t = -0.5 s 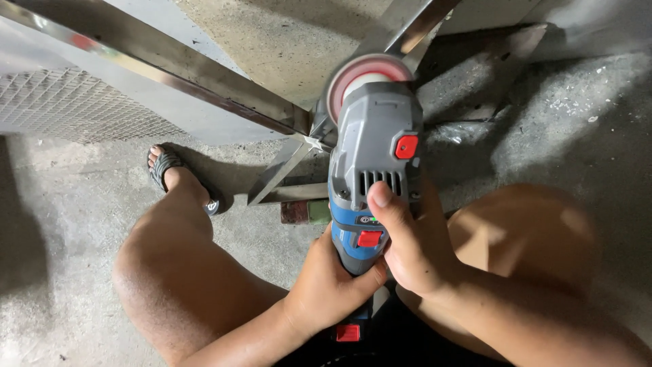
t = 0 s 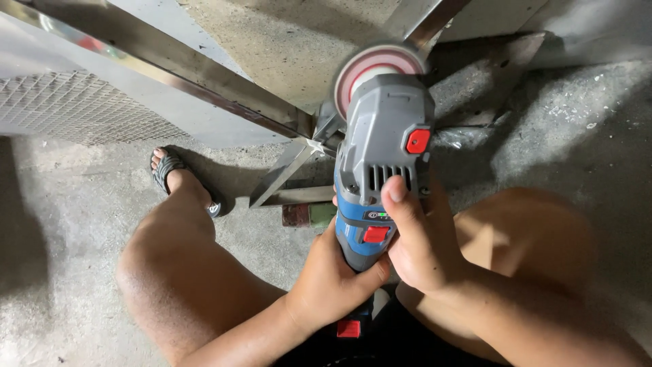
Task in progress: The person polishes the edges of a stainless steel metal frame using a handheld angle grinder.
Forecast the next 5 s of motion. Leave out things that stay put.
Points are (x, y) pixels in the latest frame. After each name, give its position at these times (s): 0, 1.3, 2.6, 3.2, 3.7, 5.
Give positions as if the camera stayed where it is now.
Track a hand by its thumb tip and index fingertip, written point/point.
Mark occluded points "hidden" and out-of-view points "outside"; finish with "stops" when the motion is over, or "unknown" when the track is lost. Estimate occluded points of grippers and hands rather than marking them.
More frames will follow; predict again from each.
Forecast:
blue and grey angle grinder: (377, 176) (374, 176) (380, 180) (378, 180) (375, 185) (354, 194)
left hand: (384, 267)/(374, 224) (389, 265)/(376, 224) (392, 270)/(383, 224) (394, 266)/(386, 226) (394, 269)/(383, 232) (388, 271)/(373, 240)
right hand: (390, 188)/(368, 150) (389, 186)/(367, 151) (393, 190)/(375, 155) (393, 188)/(378, 151) (385, 193)/(375, 151) (359, 201)/(354, 169)

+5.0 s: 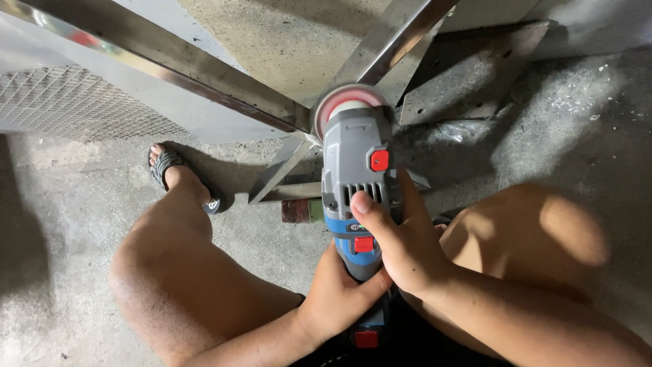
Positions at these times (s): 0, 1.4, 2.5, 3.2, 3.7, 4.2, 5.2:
left hand: (390, 274)/(375, 241) (391, 271)/(377, 241) (391, 275)/(375, 243) (374, 282)/(368, 253) (379, 278)/(368, 243) stops
right hand: (361, 204)/(357, 170) (354, 203)/(351, 167) (351, 208)/(349, 175) (357, 207)/(347, 179) (369, 202)/(357, 170) stops

